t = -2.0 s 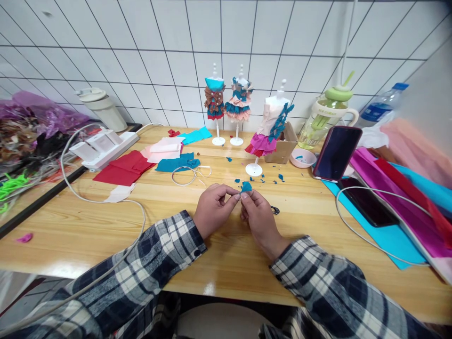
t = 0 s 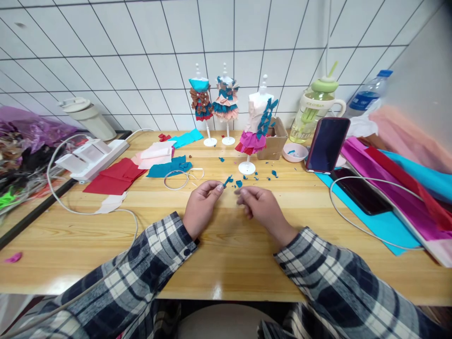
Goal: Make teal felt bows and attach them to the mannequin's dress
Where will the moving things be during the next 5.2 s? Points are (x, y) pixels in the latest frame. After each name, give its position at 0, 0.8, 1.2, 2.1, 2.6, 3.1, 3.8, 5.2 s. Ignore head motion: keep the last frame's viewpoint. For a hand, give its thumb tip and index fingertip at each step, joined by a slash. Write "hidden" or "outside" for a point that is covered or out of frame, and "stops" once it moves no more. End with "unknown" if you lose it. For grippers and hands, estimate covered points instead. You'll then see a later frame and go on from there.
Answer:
teal felt bow: (227, 182) (240, 201) (241, 205) (241, 215) (238, 214) (239, 207) (238, 218) (228, 204)
left hand: (225, 188)/(224, 188) (231, 200)/(234, 200) (231, 200)/(234, 201) (233, 212)/(234, 213) (233, 214)/(234, 214) (233, 206)/(233, 205) (224, 211)/(234, 213) (232, 205)/(231, 207)
right hand: (240, 193)/(238, 191) (240, 196)/(234, 198) (239, 200)/(237, 201) (238, 208)/(239, 209) (240, 208)/(239, 212) (238, 200)/(240, 205) (242, 209)/(231, 201) (237, 203)/(240, 204)

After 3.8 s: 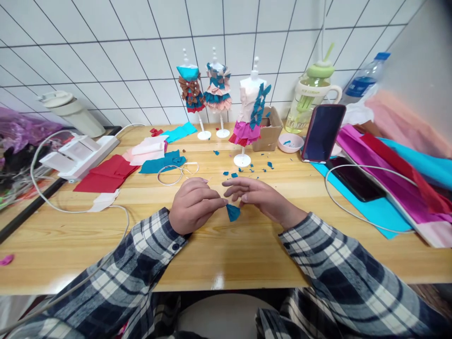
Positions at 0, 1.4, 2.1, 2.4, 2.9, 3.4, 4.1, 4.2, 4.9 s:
teal felt bow: (232, 211) (222, 198) (225, 180) (231, 183) (233, 183) (234, 183) (231, 190) (228, 190) (222, 198)
left hand: (218, 205)/(228, 206) (227, 198)/(226, 200) (222, 184)/(221, 189) (226, 189)/(225, 194) (226, 191)/(231, 187) (229, 192)/(228, 195) (225, 192)/(223, 196) (223, 193)/(223, 196) (219, 200)/(221, 197)
right hand: (235, 201)/(225, 194) (231, 196)/(234, 196) (228, 191)/(227, 189) (226, 192)/(225, 188) (230, 191)/(232, 188) (230, 190)/(232, 181) (240, 183)/(240, 181) (250, 175)/(249, 171) (261, 168)/(255, 166)

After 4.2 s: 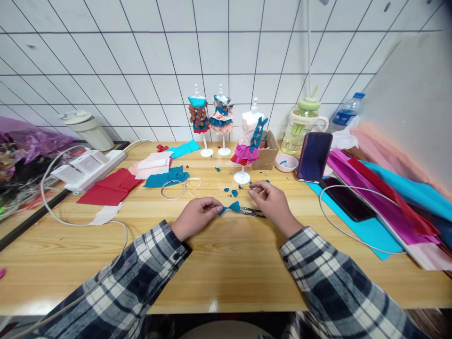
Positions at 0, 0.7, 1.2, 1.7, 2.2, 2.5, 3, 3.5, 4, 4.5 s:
teal felt bow: (230, 207) (224, 214) (225, 217) stops
thin teal felt strip: hidden hidden hidden (253, 189) (230, 206) (229, 208) (233, 206) (239, 193) (229, 210) (225, 200)
left hand: (225, 210)/(225, 212) (221, 216)/(222, 214) (226, 214)/(223, 209) (221, 204)/(222, 206) (228, 210)/(230, 204) (227, 210)/(226, 208) (224, 204)/(225, 201) (225, 207)/(224, 211) (229, 213)/(228, 216) (224, 205)/(222, 209)
right hand: (251, 193)/(250, 189) (261, 186)/(255, 184) (262, 184)/(260, 185) (254, 189)/(253, 190) (233, 206)/(232, 206) (231, 208)/(231, 209) (238, 203)/(237, 204) (239, 197)/(236, 198) (233, 209)/(229, 210) (232, 203)/(230, 198)

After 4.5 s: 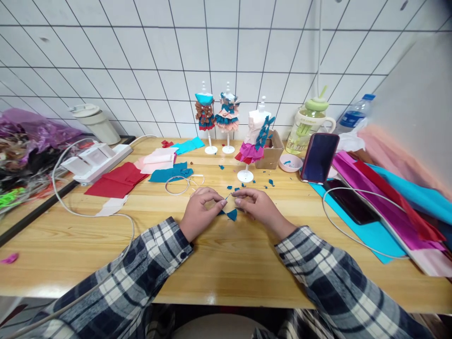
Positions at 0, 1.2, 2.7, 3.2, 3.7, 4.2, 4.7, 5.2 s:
teal felt bow: (229, 214) (229, 214) (229, 214) (227, 213) (233, 196) (235, 197) (236, 198) (234, 202)
left hand: (227, 202)/(225, 205) (230, 204)/(228, 206) (231, 203)/(228, 207) (223, 216)/(227, 209) (224, 202)/(224, 202) (226, 203)/(230, 200) (227, 204)/(231, 201) (230, 204)/(229, 206)
right hand: (235, 200)/(233, 194) (236, 195)/(231, 194) (232, 199)/(230, 200) (239, 195)/(239, 198) (230, 205)/(229, 206) (232, 203)/(231, 205) (232, 204)/(231, 207) (229, 209)/(230, 210)

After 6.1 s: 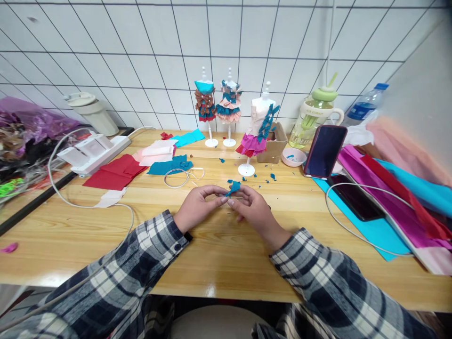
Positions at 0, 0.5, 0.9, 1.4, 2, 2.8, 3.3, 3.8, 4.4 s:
teal felt bow: (232, 190) (236, 191) (232, 190) (232, 191) (233, 193) (233, 195) (233, 196) (228, 196) (228, 198)
left hand: (228, 199)/(229, 195) (230, 201)/(231, 191) (227, 197)/(226, 198) (227, 197)/(225, 198) (228, 199)/(229, 201) (229, 200)/(230, 202) (229, 202)/(231, 206) (228, 199)/(228, 202) (228, 203)/(230, 201)
right hand: (229, 201)/(229, 191) (231, 198)/(232, 196) (228, 199)/(228, 197) (230, 198)/(230, 200) (230, 199)/(232, 199) (231, 200)/(230, 198) (230, 200)/(231, 201) (230, 199)/(229, 197) (231, 201)/(232, 201)

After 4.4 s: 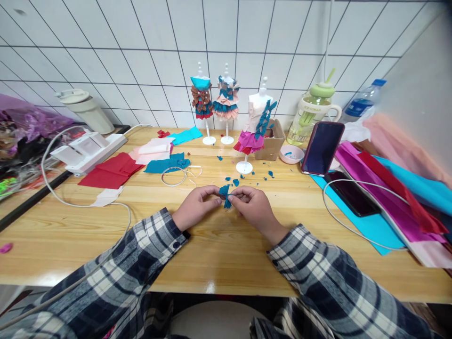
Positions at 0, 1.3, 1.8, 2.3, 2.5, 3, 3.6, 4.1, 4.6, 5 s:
teal felt bow: (225, 196) (224, 197) (225, 201) (225, 203) (226, 214) (220, 223) (224, 202) (222, 199) (216, 195) (217, 197)
black thread snips: hidden (242, 200) hidden hidden hidden hidden hidden (242, 200) (239, 193) (228, 199)
left hand: (225, 200)/(228, 199) (226, 198)/(227, 202) (227, 201)/(226, 205) (228, 204)/(225, 209) (228, 214)/(228, 217) (225, 224)/(224, 224) (227, 206)/(227, 203) (224, 203)/(223, 204) (220, 191)/(219, 196) (222, 193)/(220, 197)
right hand: (229, 198)/(230, 198) (242, 187)/(238, 182) (230, 200)/(229, 199) (232, 199)/(230, 178) (226, 219)/(216, 196) (229, 216)/(227, 212) (229, 204)/(226, 201) (241, 197)/(245, 192) (238, 195)/(238, 192) (231, 200)/(228, 205)

